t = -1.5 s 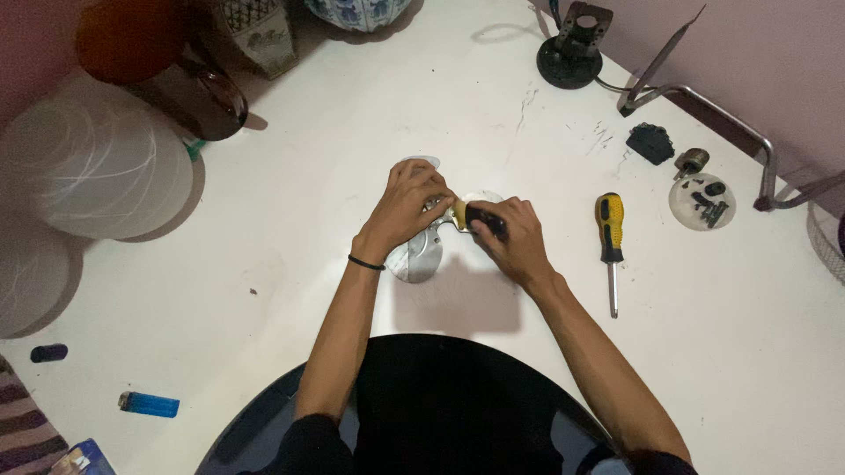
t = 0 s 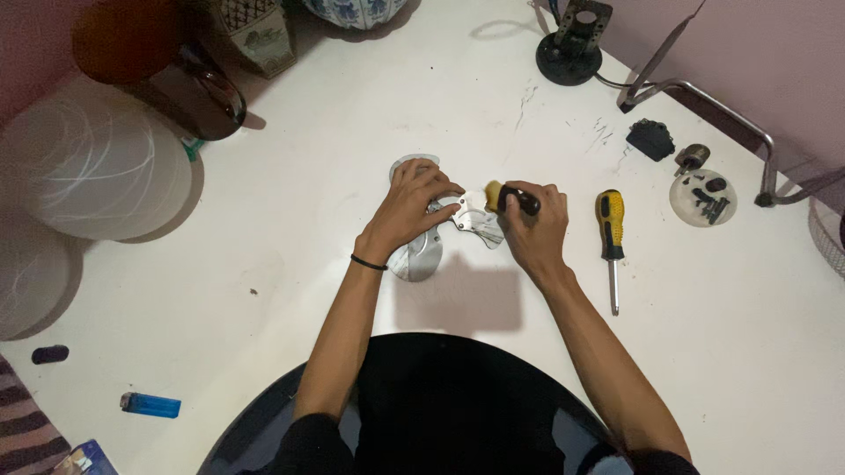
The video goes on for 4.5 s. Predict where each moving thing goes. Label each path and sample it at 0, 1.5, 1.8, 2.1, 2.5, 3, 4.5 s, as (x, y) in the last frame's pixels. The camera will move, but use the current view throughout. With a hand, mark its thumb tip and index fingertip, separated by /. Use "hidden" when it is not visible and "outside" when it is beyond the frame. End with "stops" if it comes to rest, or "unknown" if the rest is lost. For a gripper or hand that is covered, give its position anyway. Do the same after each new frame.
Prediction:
black-handled brush with yellow bristles: (511, 198) (509, 195) (505, 208) (501, 219) (501, 222) (523, 211) (518, 210)
right hand: (508, 198)/(509, 188) (504, 199)/(503, 190) (502, 209)/(499, 204) (494, 215)/(492, 212) (487, 216)/(488, 215) (522, 194)/(517, 197) (510, 209)/(516, 195)

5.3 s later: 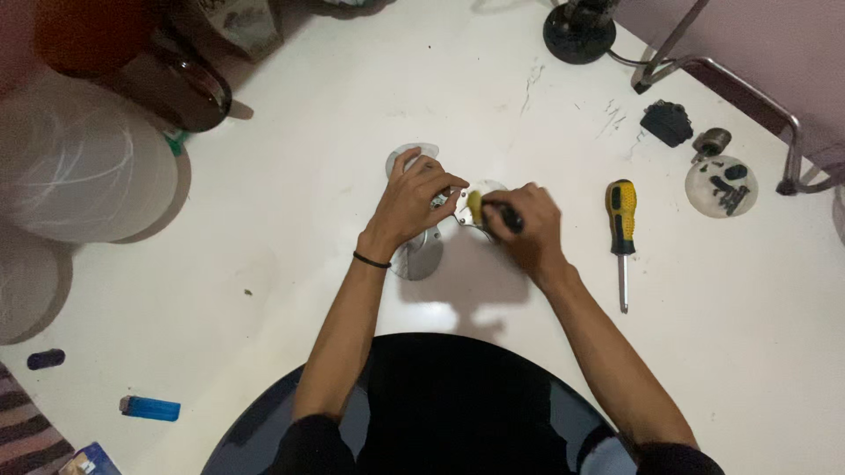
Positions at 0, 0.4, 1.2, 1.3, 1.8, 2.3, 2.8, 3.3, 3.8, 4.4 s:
black-handled brush with yellow bristles: (495, 211) (480, 214) (487, 203) (481, 210) (490, 206) (476, 214) (478, 222) (475, 213) (482, 199) (481, 208)
right hand: (484, 209)/(488, 200) (468, 218)/(475, 203) (468, 216)/(484, 195) (467, 224)/(479, 199) (478, 213)/(485, 194) (468, 222)/(472, 204) (468, 218)/(474, 219) (463, 213)/(468, 200) (472, 203)/(476, 193) (473, 213)/(474, 205)

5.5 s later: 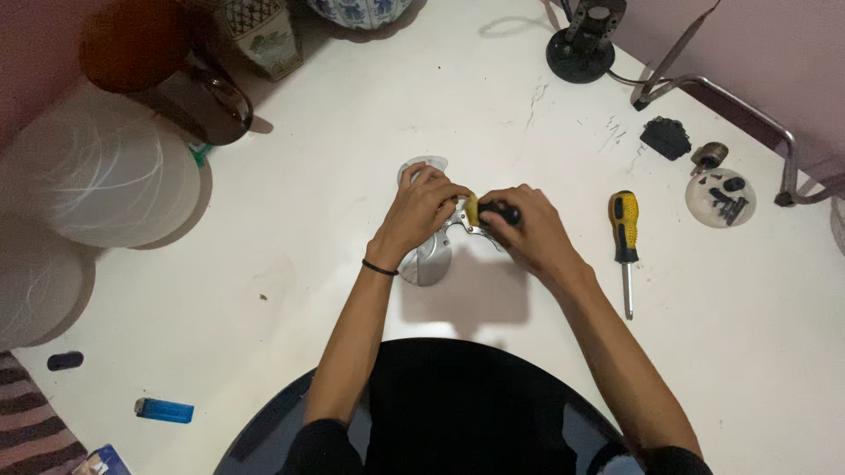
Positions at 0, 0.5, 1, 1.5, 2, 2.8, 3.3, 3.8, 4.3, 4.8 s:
black-handled brush with yellow bristles: (492, 211) (510, 199) (518, 199) (519, 211) (522, 209) (502, 215) (492, 224) (481, 214) (480, 234) (481, 218)
left hand: (453, 202)/(469, 197) (464, 205)/(473, 194) (469, 211)/(471, 199) (470, 210)/(472, 199) (468, 209)/(472, 196) (463, 200)/(468, 195) (456, 201)/(468, 194) (455, 196)/(468, 190) stops
right hand: (483, 219)/(486, 205) (501, 201)/(505, 193) (512, 201)/(515, 193) (509, 212)/(516, 208) (512, 208)/(519, 207) (493, 221)/(496, 204) (481, 226)/(486, 224) (475, 219)/(477, 208) (479, 241)/(478, 236) (477, 222)/(476, 218)

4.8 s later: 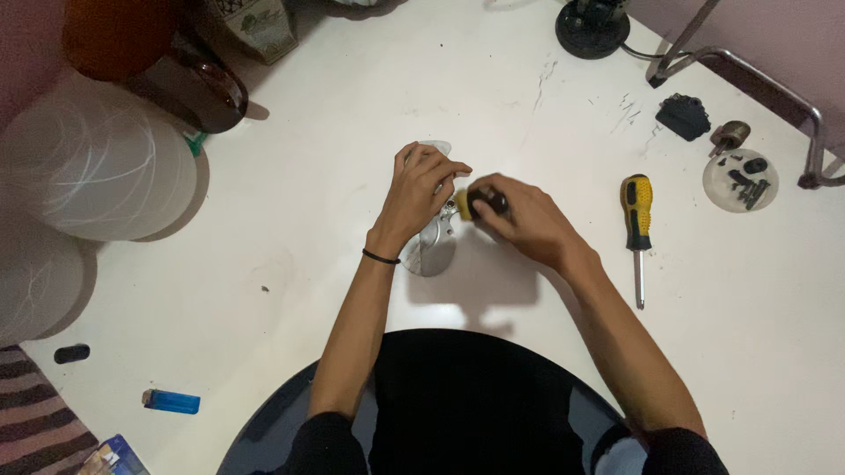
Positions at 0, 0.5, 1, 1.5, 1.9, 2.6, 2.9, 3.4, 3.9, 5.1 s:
black-handled brush with yellow bristles: (482, 202) (487, 189) (489, 195) (483, 207) (488, 198) (497, 185) (495, 185) (495, 195) (488, 201) (508, 191)
right hand: (478, 207)/(477, 201) (480, 193)/(483, 180) (481, 200)/(480, 189) (481, 213)/(478, 200) (482, 206)/(480, 191) (493, 194)/(494, 179) (488, 194)/(489, 181) (493, 202)/(496, 183) (481, 202)/(480, 184) (508, 187)/(504, 182)

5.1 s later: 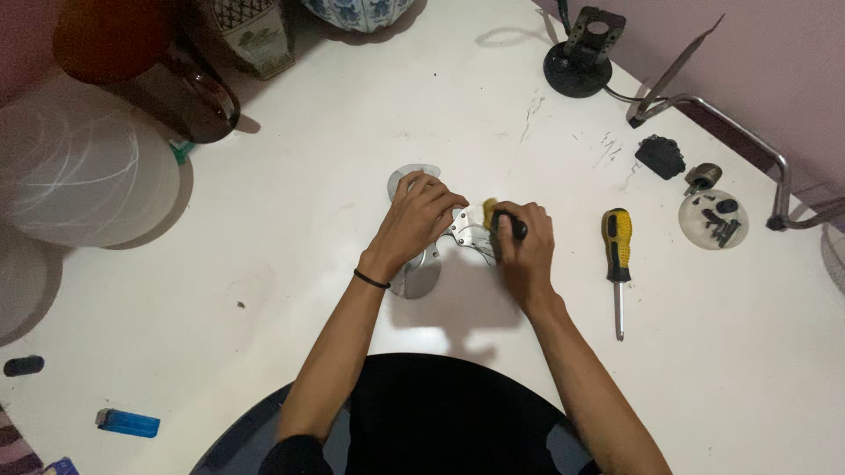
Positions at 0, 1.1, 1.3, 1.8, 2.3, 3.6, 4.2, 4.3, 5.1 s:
black-handled brush with yellow bristles: (503, 220) (489, 227) (508, 217) (486, 228) (487, 222) (493, 238) (496, 232) (498, 225) (499, 223)
silver three-blade fan propeller: (441, 227) (439, 226) (441, 226) (443, 226) (457, 227) (464, 227) (455, 226) stops
left hand: (451, 213)/(462, 205) (451, 210)/(462, 203) (453, 211)/(464, 205) (454, 212)/(462, 206) (455, 227)/(457, 211) (453, 228)/(461, 210) (459, 231)/(463, 214) stops
right hand: (503, 217)/(500, 212) (487, 225)/(484, 216) (507, 214)/(505, 205) (479, 232)/(482, 217) (481, 226)/(485, 213) (488, 229)/(489, 229) (497, 218)/(493, 223) (502, 220)/(498, 217) (501, 215)/(496, 214)

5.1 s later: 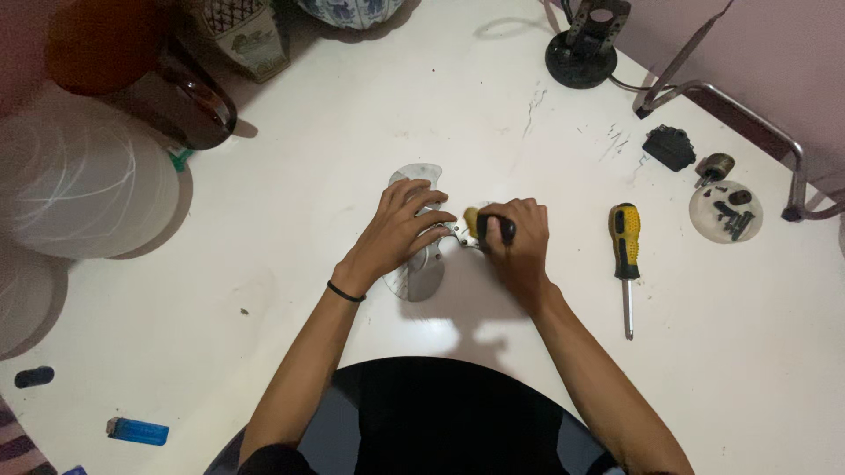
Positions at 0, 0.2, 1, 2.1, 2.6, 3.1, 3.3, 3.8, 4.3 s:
black-handled brush with yellow bristles: (488, 226) (488, 227) (484, 230) (507, 217) (498, 224) (498, 212) (486, 220) stops
left hand: (448, 236)/(451, 220) (448, 236)/(452, 222) (448, 235)/(451, 221) (450, 234)/(456, 214) (451, 234)/(460, 216) (455, 228)/(464, 203) (453, 227)/(458, 199) stops
right hand: (491, 218)/(486, 217) (490, 218)/(487, 220) (480, 220)/(474, 225) (506, 201)/(497, 209) (494, 208)/(489, 217) (490, 211)/(496, 199) (482, 218)/(484, 209) (476, 216)/(471, 203) (471, 211)/(469, 204)

